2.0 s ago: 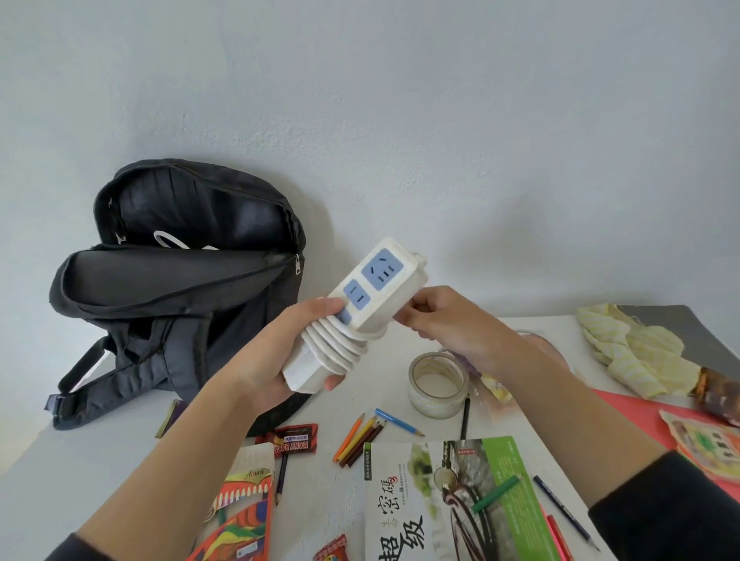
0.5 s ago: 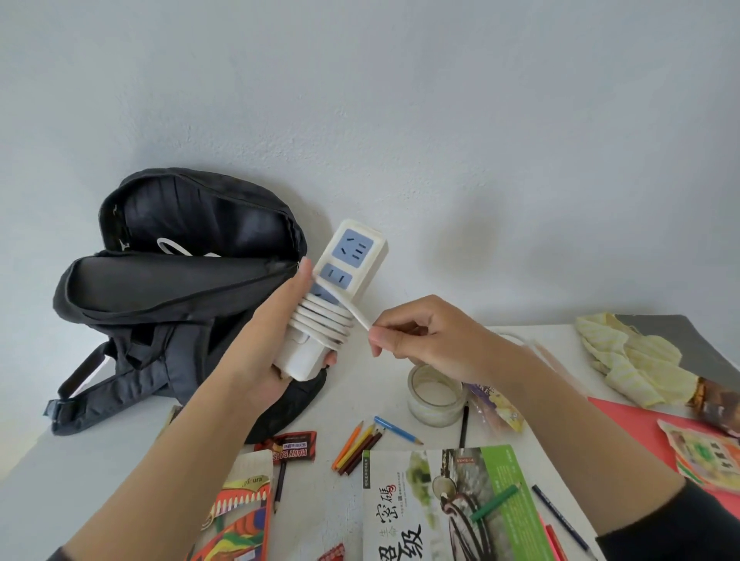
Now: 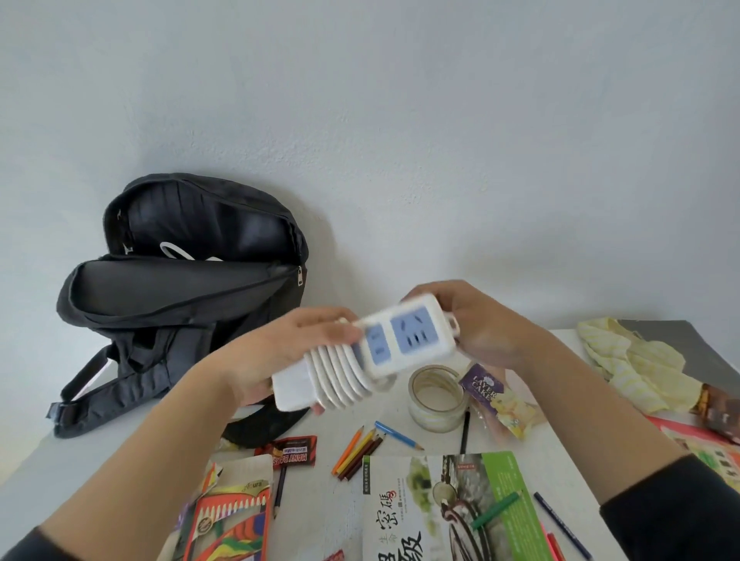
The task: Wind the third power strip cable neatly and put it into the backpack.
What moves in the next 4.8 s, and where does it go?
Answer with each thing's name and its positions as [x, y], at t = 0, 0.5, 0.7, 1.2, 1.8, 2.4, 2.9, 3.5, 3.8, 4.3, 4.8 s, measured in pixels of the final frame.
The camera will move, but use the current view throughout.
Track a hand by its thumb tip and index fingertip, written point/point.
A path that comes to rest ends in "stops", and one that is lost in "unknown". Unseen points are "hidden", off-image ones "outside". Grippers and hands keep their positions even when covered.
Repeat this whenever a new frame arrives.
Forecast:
white power strip with cable: [364, 353] [349, 332] [346, 309] [363, 344] [347, 330] [348, 309] [346, 342] [351, 396] [336, 384] [264, 289] [222, 221]
left hand: [365, 338]/[368, 350] [354, 301]/[357, 311] [331, 276]/[352, 300] [364, 323]/[371, 336] [358, 298]/[362, 303] [338, 285]/[359, 316] [341, 296]/[358, 352] [365, 368]/[360, 364] [352, 343]/[364, 330] [273, 258]/[287, 252] [228, 201]/[240, 187]
right hand: [410, 326]/[403, 329] [389, 300]/[382, 301] [396, 311]/[385, 321] [428, 327]/[422, 316] [380, 301]/[386, 306] [389, 331]/[413, 351] [417, 367]/[405, 354] [366, 322]/[371, 317] [342, 339]/[333, 318] [277, 292]/[291, 226] [215, 221]/[219, 163]

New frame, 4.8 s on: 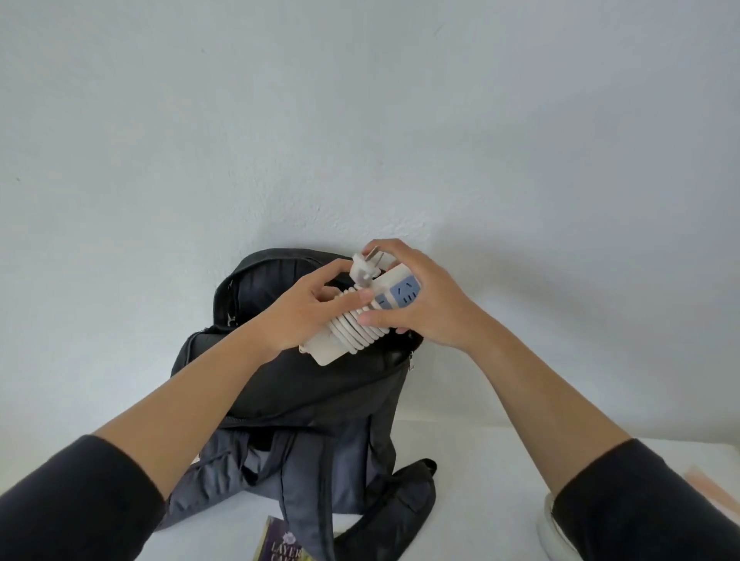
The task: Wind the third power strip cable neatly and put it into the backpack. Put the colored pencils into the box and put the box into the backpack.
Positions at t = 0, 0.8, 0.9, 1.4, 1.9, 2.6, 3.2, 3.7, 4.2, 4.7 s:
white power strip with cable: [363, 315] [383, 309] [384, 312] [366, 307] [361, 343] [346, 341] [352, 339] stops
black backpack: [306, 387] [293, 376] [293, 378] [293, 384] [291, 392] [297, 385] stops
left hand: [370, 291]/[376, 272] [335, 337]/[337, 333] [329, 344]/[337, 348] [326, 355]/[333, 350] [313, 364]/[326, 351] [324, 364]/[325, 344] outside outside outside/[412, 532] outside/[409, 532]
right hand: [356, 314]/[363, 249] [369, 314]/[368, 270] [368, 315]/[360, 277] [349, 309]/[339, 276] [353, 352]/[338, 328] [353, 358]/[346, 349] outside outside [507, 536]/[504, 536] outside

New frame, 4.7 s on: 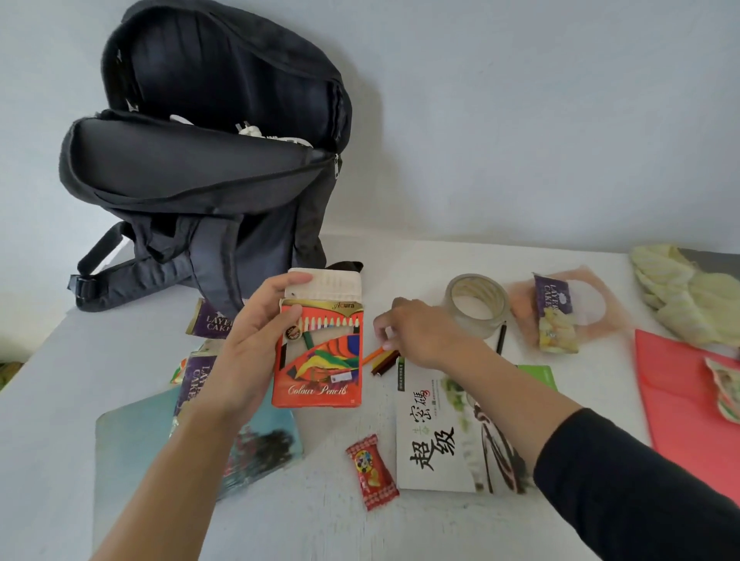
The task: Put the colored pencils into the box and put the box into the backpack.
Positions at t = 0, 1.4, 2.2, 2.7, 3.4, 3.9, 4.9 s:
red colored pencil box: [320, 349] [327, 356] [343, 391] [354, 370] [364, 389] [357, 401] [350, 400]
orange pencil: [376, 353] [382, 273] [387, 340] [399, 336] [418, 330] [411, 331] hidden
green pencil: hidden hidden hidden hidden hidden [374, 349] [360, 327]
left hand: [294, 306]/[311, 282] [309, 308]/[328, 295] [331, 321]/[353, 313] [359, 321]/[357, 291] [388, 398]/[362, 305] [381, 369]/[369, 313] [374, 365]/[349, 298]
right hand: [384, 338]/[385, 342] [400, 267]/[397, 269] [369, 334]/[377, 328] [373, 307]/[376, 318] [404, 279]/[406, 289] [402, 273]/[405, 283] [361, 332]/[362, 322]

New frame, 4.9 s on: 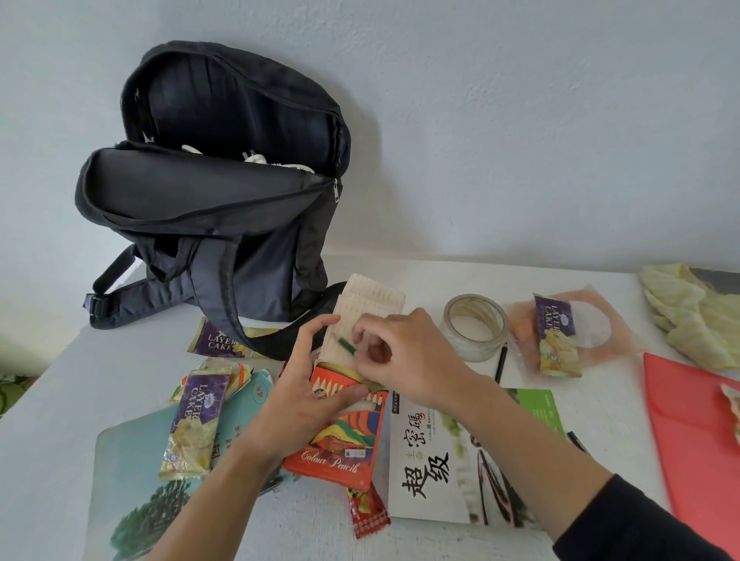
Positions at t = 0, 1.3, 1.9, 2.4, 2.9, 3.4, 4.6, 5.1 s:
red colored pencil box: [339, 425] [344, 408] [343, 414] [343, 409] [328, 402] [319, 402] [337, 398] [336, 397]
orange pencil: hidden [395, 318] [391, 326] [390, 340] [363, 338] [357, 341] [378, 337] [377, 342]
green pencil: [353, 349] [386, 329] [383, 335] [382, 343] [356, 340] [350, 342] [371, 340] [370, 341]
yellow pencil: [388, 373] [388, 373] [388, 373] [388, 373] [388, 373] [381, 374] [365, 322] [363, 337]
left hand: [366, 388]/[342, 320] [366, 370]/[340, 307] [367, 370]/[345, 311] [365, 364]/[342, 309] [344, 359]/[321, 320] [336, 364]/[313, 316] [351, 358]/[325, 301] [352, 359]/[327, 304]
right hand: [354, 354]/[355, 344] [371, 312]/[400, 294] [369, 329]/[380, 315] [373, 317]/[378, 314] [391, 312]/[394, 319] [390, 365]/[386, 364] [353, 316]/[362, 301] [361, 318]/[357, 323]

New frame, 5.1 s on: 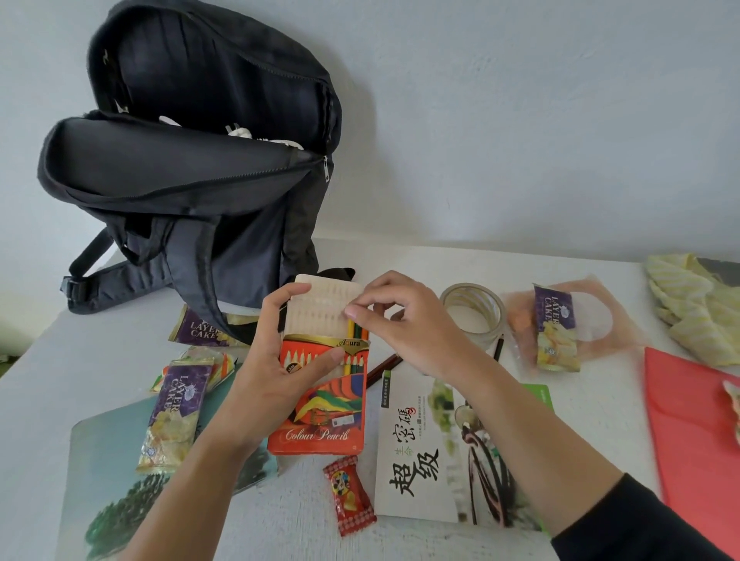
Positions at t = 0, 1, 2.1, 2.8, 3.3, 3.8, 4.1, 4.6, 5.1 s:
red colored pencil box: [320, 391] [293, 404] [299, 397] [285, 386] [279, 389] [253, 416] [253, 430] [291, 410] [328, 399]
orange pencil: [365, 333] [338, 338] hidden [334, 322] [329, 325] [310, 350] [310, 363] [347, 346] hidden
green pencil: [357, 332] [331, 339] hidden [328, 323] [321, 327] [304, 351] [303, 362] [340, 347] hidden
yellow pencil: [350, 327] [322, 340] hidden [318, 323] [313, 327] [293, 352] [292, 364] [330, 347] hidden
reddish brown pencil: [384, 365] [369, 355] [334, 324] [311, 323] [304, 328] [285, 353] [277, 365] [322, 347] hidden
dark brown pencil: [385, 371] [385, 371] [385, 371] [375, 372] [371, 328] [312, 298] [297, 305] [325, 328] [368, 330]
left hand: [338, 351]/[312, 292] [313, 362]/[289, 309] [324, 353]/[300, 288] [308, 343]/[280, 287] [303, 346]/[277, 290] [283, 372]/[258, 311] [286, 385]/[257, 317] [318, 369]/[296, 298] [363, 358]/[345, 286]
right hand: [349, 307]/[345, 312] [380, 344]/[380, 346] [320, 332]/[330, 293] [379, 361]/[377, 360] [380, 325]/[380, 331] [317, 274]/[311, 291] [300, 277]/[301, 302] [317, 308]/[335, 313] [349, 337]/[365, 306]

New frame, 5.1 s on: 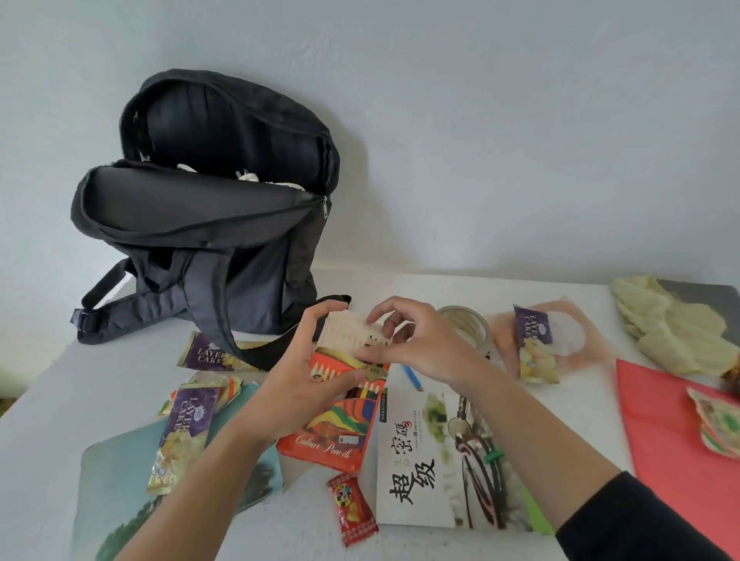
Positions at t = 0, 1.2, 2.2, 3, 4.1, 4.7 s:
red colored pencil box: [334, 409] [350, 378] [367, 393] [406, 416] [382, 439] [345, 444]
orange pencil: hidden [394, 325] [415, 347] [451, 365] [439, 396] [403, 395]
green pencil: hidden [388, 326] [408, 346] [444, 365] [433, 394] [396, 394]
yellow pencil: hidden [381, 325] [403, 344] [439, 364] [427, 391] [390, 392]
reddish brown pencil: hidden [376, 325] [397, 343] [433, 362] [422, 389] [385, 390]
dark brown pencil: [369, 345] [372, 323] [394, 342] [429, 361] [416, 386] [379, 388]
light blue pencil: [412, 376] [406, 279] [388, 336] [425, 363] [409, 385] [370, 387]
black pencil: hidden hidden hidden [489, 374] [436, 341] [371, 373]
left hand: [365, 372]/[348, 307] [370, 346]/[349, 297] [393, 358]/[374, 299] [427, 383]/[410, 326] [417, 408]/[406, 346] [380, 406]/[369, 346]
right hand: [352, 353]/[365, 326] [413, 292]/[413, 294] [371, 321]/[403, 319] [489, 364]/[504, 383] [434, 344]/[452, 317] [384, 348]/[377, 342]

